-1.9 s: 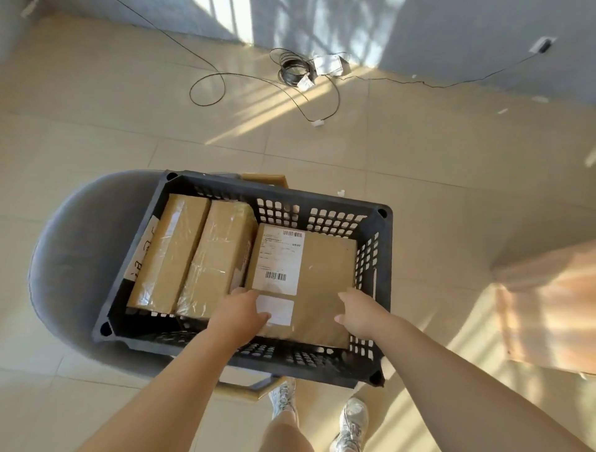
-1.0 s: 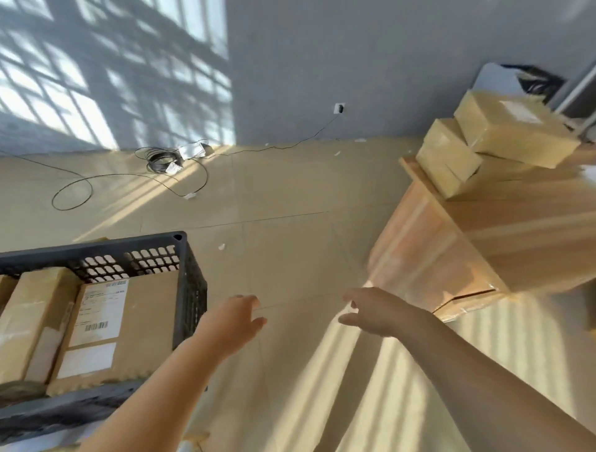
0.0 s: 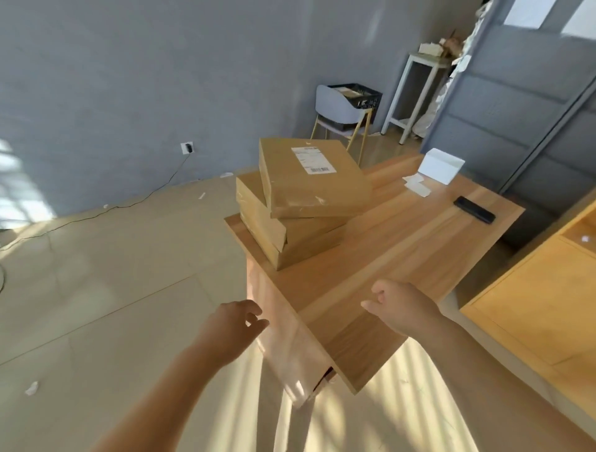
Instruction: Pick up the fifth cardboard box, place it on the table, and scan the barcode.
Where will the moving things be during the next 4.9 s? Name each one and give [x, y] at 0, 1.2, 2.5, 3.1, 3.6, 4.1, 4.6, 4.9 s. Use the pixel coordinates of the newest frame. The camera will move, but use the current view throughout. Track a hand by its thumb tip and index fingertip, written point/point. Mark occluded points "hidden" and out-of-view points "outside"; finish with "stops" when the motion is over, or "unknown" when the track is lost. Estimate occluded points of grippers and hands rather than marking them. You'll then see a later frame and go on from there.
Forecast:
flat square cardboard box with shipping label: [312, 176] [337, 168] [442, 223] [433, 211] stops
black handheld barcode scanner: [474, 210] [474, 210] [474, 210] [474, 210] [471, 209] [470, 214] [469, 193] [476, 199]
left hand: [267, 316]/[262, 310] [311, 182]/[298, 182] [456, 248]/[432, 240] [442, 223]/[432, 217] [457, 219]/[448, 211] [455, 214]/[448, 208] [442, 226]/[426, 221] [443, 225]/[423, 222]
right hand: [361, 298]/[373, 286] [382, 185]/[376, 186] [477, 221]/[470, 217] [475, 211]/[471, 213] [472, 215]/[475, 198] [472, 217]/[472, 207] [475, 199]/[469, 184] [495, 204]/[479, 190]

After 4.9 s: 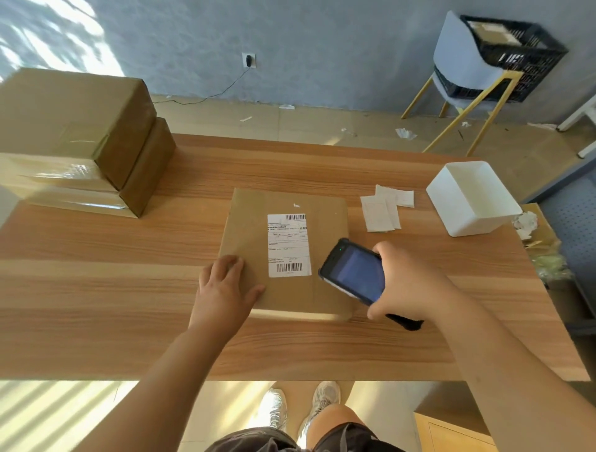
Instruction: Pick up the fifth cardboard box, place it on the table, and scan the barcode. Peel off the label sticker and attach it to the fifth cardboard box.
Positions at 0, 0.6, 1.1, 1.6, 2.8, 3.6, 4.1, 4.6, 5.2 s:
black handheld barcode scanner: [368, 281] [371, 294] [417, 300] [423, 303] stops
white label sticker: [376, 213] [376, 213] [376, 213] [376, 213] [376, 211] [363, 196] [300, 219] [295, 201] [293, 203]
left hand: [261, 283]/[239, 257] [262, 283]/[240, 257] [286, 281]/[280, 261] [322, 261]/[318, 246] [326, 232]/[314, 231] [313, 213]/[310, 203] [275, 219]/[279, 221] [274, 226]/[275, 232] [269, 229]/[273, 235]
right hand: [368, 316]/[375, 269] [379, 324]/[375, 276] [395, 317]/[428, 289] [405, 312]/[439, 293] [380, 222]/[386, 220] [369, 206]/[367, 206] [320, 212]/[326, 203] [294, 221]/[296, 204] [295, 223]/[295, 204]

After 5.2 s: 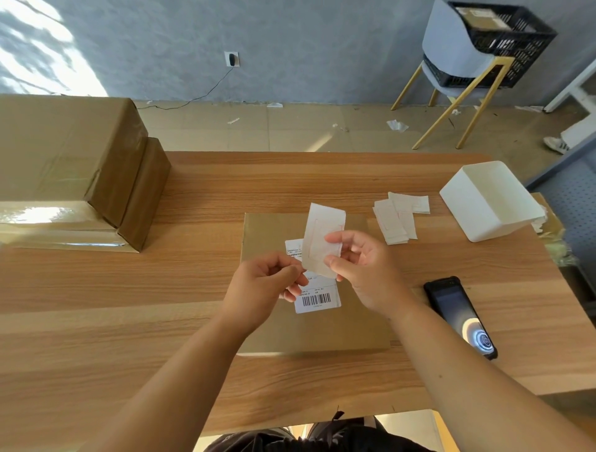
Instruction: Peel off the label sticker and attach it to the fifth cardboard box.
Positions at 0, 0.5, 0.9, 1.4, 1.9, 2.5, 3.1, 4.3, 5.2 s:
white label sticker: [323, 240] [302, 249] [329, 274] [417, 267] [538, 258] outside outside [371, 268] [266, 335]
white sticker backing paper: hidden hidden [302, 260] [347, 271] [430, 242] [528, 184] [534, 201] hidden hidden
left hand: [296, 268]/[303, 276] [304, 269]/[311, 274] [307, 277]/[313, 284] [303, 278]/[307, 284] [406, 239]/[409, 236] [510, 192]/[510, 193] [508, 237]/[502, 235] [329, 254]/[337, 245] [244, 331]/[230, 327]
right hand: [323, 258]/[324, 239] [308, 268]/[302, 263] [338, 262]/[334, 268] [441, 265]/[434, 267] [515, 258]/[512, 262] [586, 255]/[585, 257] [572, 260]/[578, 263] [377, 274]/[383, 270] [294, 325]/[309, 324]

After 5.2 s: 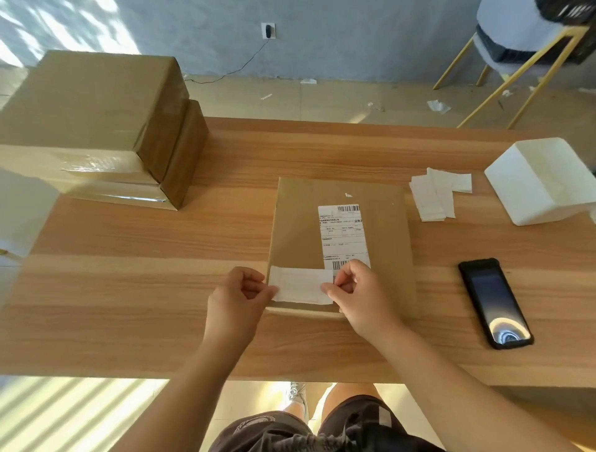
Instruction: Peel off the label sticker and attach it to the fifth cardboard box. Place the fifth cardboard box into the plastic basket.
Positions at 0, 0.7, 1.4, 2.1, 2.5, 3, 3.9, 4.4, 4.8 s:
flat square cardboard box with shipping label: [342, 245] [342, 245] [342, 245] [342, 247] [345, 256] [245, 290] outside outside outside
white label sticker: [301, 285] [300, 289] [295, 290] [301, 291] [312, 306] [223, 396] outside outside outside
left hand: [275, 286]/[262, 281] [273, 291]/[274, 277] [276, 296]/[276, 271] [278, 253]/[263, 239] [291, 267]/[282, 263] [181, 358]/[171, 344] outside outside outside
right hand: [324, 286]/[339, 285] [323, 290]/[338, 289] [303, 300]/[306, 278] [390, 254]/[413, 235] [395, 258]/[399, 264] [299, 271]/[308, 260] outside outside outside

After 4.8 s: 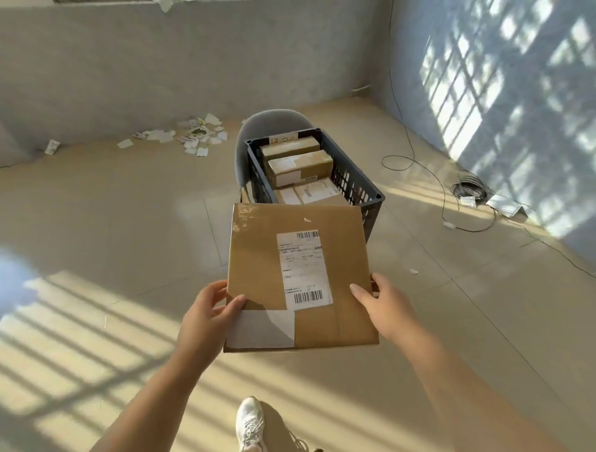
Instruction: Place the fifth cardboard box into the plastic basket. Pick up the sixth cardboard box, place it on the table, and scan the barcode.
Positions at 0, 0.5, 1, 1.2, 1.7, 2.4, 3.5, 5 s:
flat square cardboard box with shipping label: [300, 276] [301, 182] [318, 166] [320, 170] [311, 171] [307, 165] hidden hidden
white label sticker: [262, 329] [262, 203] [294, 158] [295, 161] [286, 162] [281, 154] hidden hidden
left hand: [246, 295]/[235, 283] [256, 173]/[259, 165] [290, 147]/[291, 148] [292, 155]/[293, 154] [286, 169]/[292, 163] [303, 173]/[309, 174] [436, 443]/[443, 431] outside
right hand: [352, 281]/[357, 275] [335, 207]/[345, 209] [346, 176]/[349, 185] [342, 178]/[349, 190] [317, 193]/[328, 195] [327, 193]/[343, 202] outside unknown

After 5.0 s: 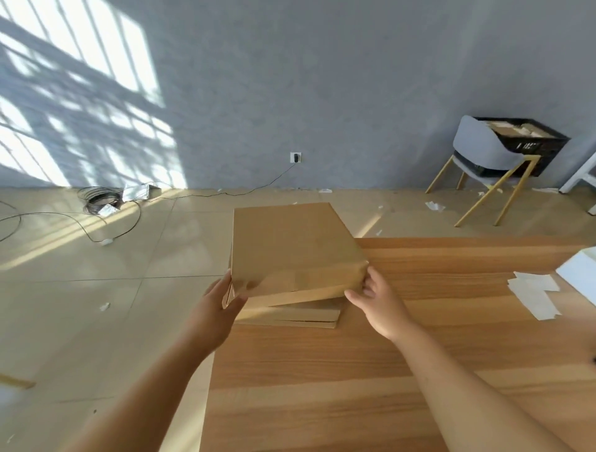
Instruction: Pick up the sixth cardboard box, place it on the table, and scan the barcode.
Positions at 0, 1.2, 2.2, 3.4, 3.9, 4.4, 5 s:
taped square cardboard box with shipping label: [294, 253] [457, 415] [496, 363] [524, 355] stops
left hand: [243, 293]/[238, 267] [458, 397]/[412, 358] [469, 342]/[436, 314] outside/[584, 383] [572, 394]/[568, 380] [529, 392]/[482, 358] [541, 387]/[489, 360]
right hand: [345, 295]/[351, 267] [592, 366]/[582, 361] [538, 334]/[535, 311] outside outside outside outside

